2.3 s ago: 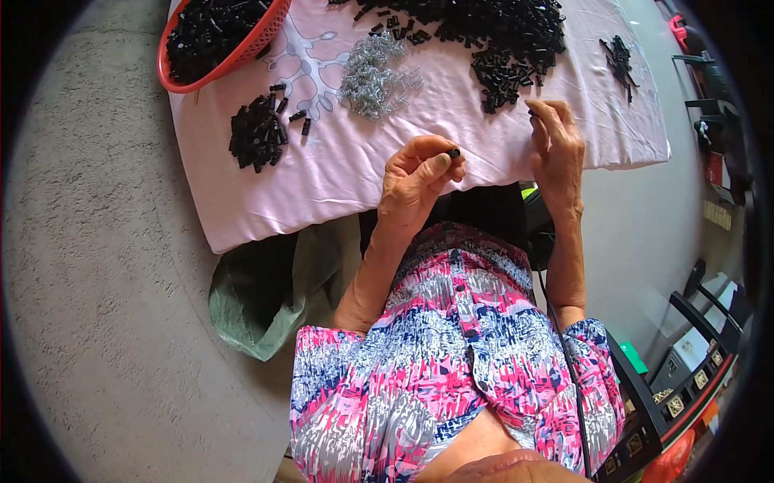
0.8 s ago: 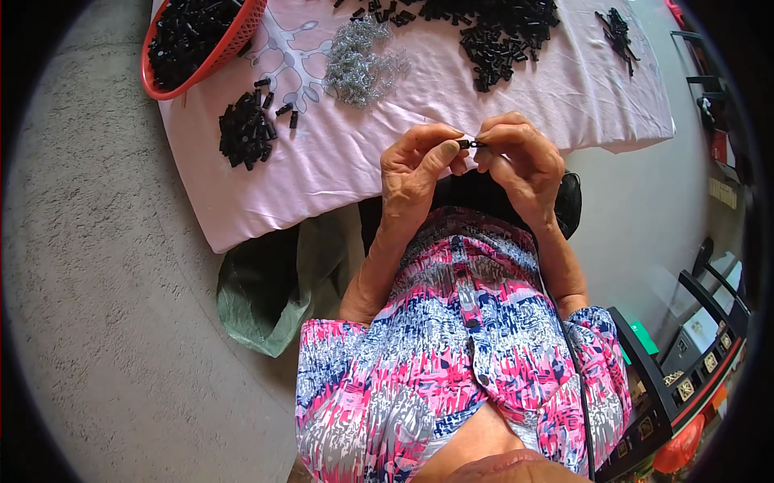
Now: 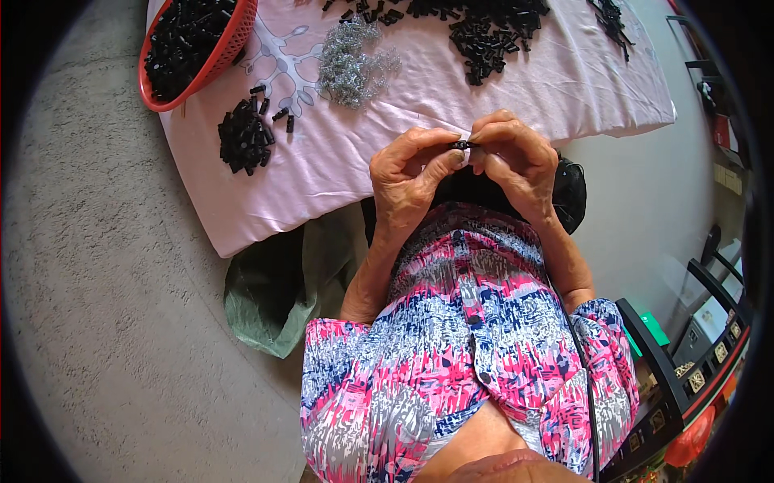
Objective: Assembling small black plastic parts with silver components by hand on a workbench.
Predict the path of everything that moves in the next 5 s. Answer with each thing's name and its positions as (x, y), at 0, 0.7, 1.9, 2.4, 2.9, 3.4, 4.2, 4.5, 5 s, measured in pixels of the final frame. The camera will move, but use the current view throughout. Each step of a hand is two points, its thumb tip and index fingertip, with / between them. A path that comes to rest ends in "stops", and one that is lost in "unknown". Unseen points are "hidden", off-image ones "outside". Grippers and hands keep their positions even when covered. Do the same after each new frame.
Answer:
small black plastic part: (461, 145) (459, 153) (448, 168) (440, 166) (442, 178) (445, 183) (447, 191) stops
small black plastic part: (474, 145) (471, 153) (458, 169) (452, 170) (445, 192) (447, 199) stops
left hand: (461, 156)/(457, 138) (455, 162)/(455, 148) (447, 176)/(443, 164) (441, 172)/(433, 151) (431, 181)/(428, 157) (432, 187)/(430, 160) (440, 196)/(431, 170) (433, 198)/(430, 175) (420, 182)/(432, 168)
right hand: (486, 157)/(473, 139) (475, 164)/(472, 148) (465, 179)/(464, 161) (452, 178)/(452, 164) (442, 202)/(451, 154) (443, 217)/(441, 167) (444, 212)/(444, 177) stops

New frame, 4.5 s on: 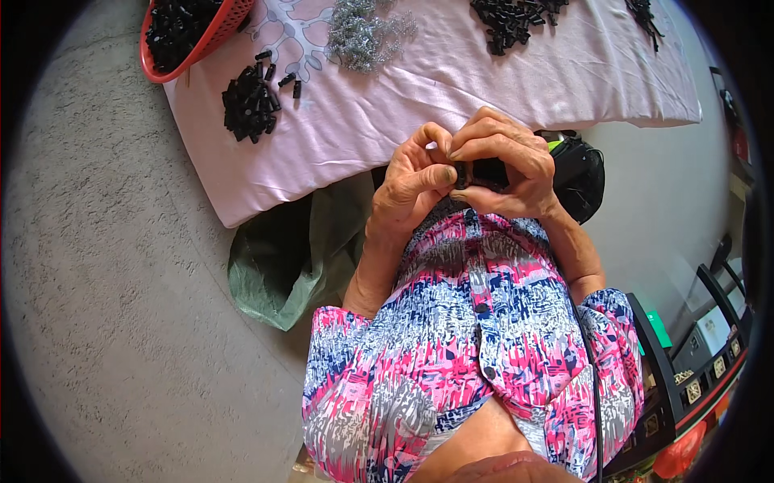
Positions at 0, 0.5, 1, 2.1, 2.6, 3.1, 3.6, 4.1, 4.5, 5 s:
small black plastic part: (461, 182) (462, 177) (463, 167) hidden hidden hidden hidden hidden hidden hidden
left hand: (446, 172)/(444, 148) (434, 154)/(447, 140) (446, 154)/(451, 136) (254, 74)/(244, 72) (475, 56)/(475, 50) (448, 11)/(446, 7) outside (548, 8)/(555, 4) (399, 96)/(384, 80) (395, 96)/(372, 83)
right hand: (459, 188)/(460, 153) (457, 182)/(460, 153) (459, 174)/(464, 145) (551, 79)/(555, 71) (546, 82)/(552, 72) (538, 83)/(545, 76) (532, 83)/(542, 77) (542, 86)/(546, 75) (496, 89)/(492, 79) (415, 60)/(418, 50)

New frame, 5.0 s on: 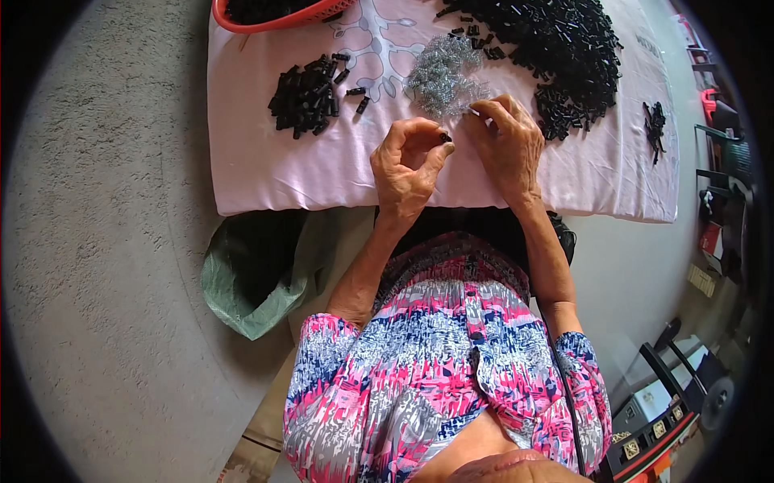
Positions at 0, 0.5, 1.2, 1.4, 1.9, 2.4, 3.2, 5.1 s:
small black plastic part: (445, 138) (463, 147) (497, 168) (496, 171) (491, 162) (495, 165) (497, 171) (506, 196)
small silver spring: (468, 111) (483, 142) (505, 165) (502, 170) (495, 162) (499, 167) (502, 173) hidden
small black plastic part: hidden hidden hidden hidden hidden (544, 144) (512, 175) (509, 206)
left hand: (448, 147)/(434, 128) (461, 154)/(458, 141) (490, 176)/(491, 162) (493, 178)/(494, 166) (486, 171)/(489, 154) (490, 176)/(492, 160) (489, 177)/(494, 165) (503, 201)/(514, 180)
right hand: (470, 120)/(477, 114) (491, 153)/(490, 139) (512, 175)/(514, 164) (511, 185)/(513, 168) (536, 152)/(547, 148) (542, 154)/(550, 148) (514, 187)/(514, 175) (503, 218)/(516, 203)

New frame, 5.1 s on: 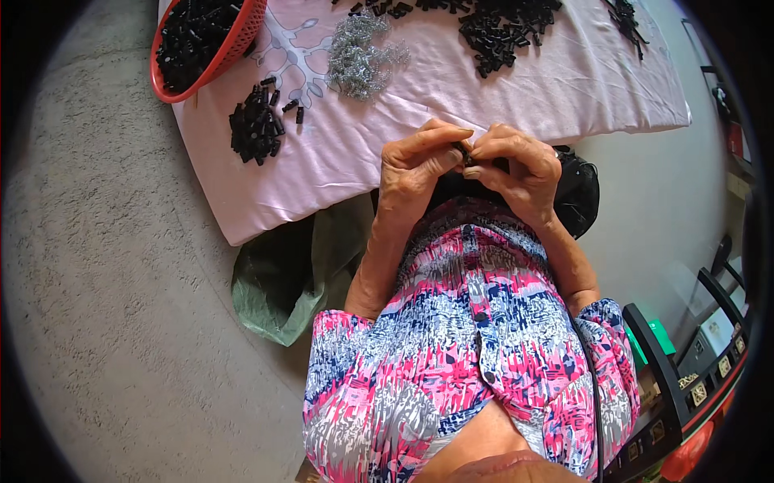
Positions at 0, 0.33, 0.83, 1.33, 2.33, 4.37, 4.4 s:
small black plastic part: (461, 150) (462, 162) (459, 164) (456, 155) (308, 106) hidden hidden
small black plastic part: (469, 159) (464, 178) (460, 179) (458, 168) (318, 104) hidden hidden
left hand: (460, 156)/(463, 130) (455, 167)/(455, 123) (449, 168)/(451, 125) (442, 153)/(452, 122) (310, 115)/(305, 106) (422, 122)/(418, 109) (420, 124)/(414, 109)
right hand: (469, 174)/(475, 154) (456, 186)/(464, 139) (448, 193)/(457, 149) (447, 182)/(456, 143) (570, 97)/(559, 92) (519, 93)/(524, 91) (518, 94)/(522, 90)

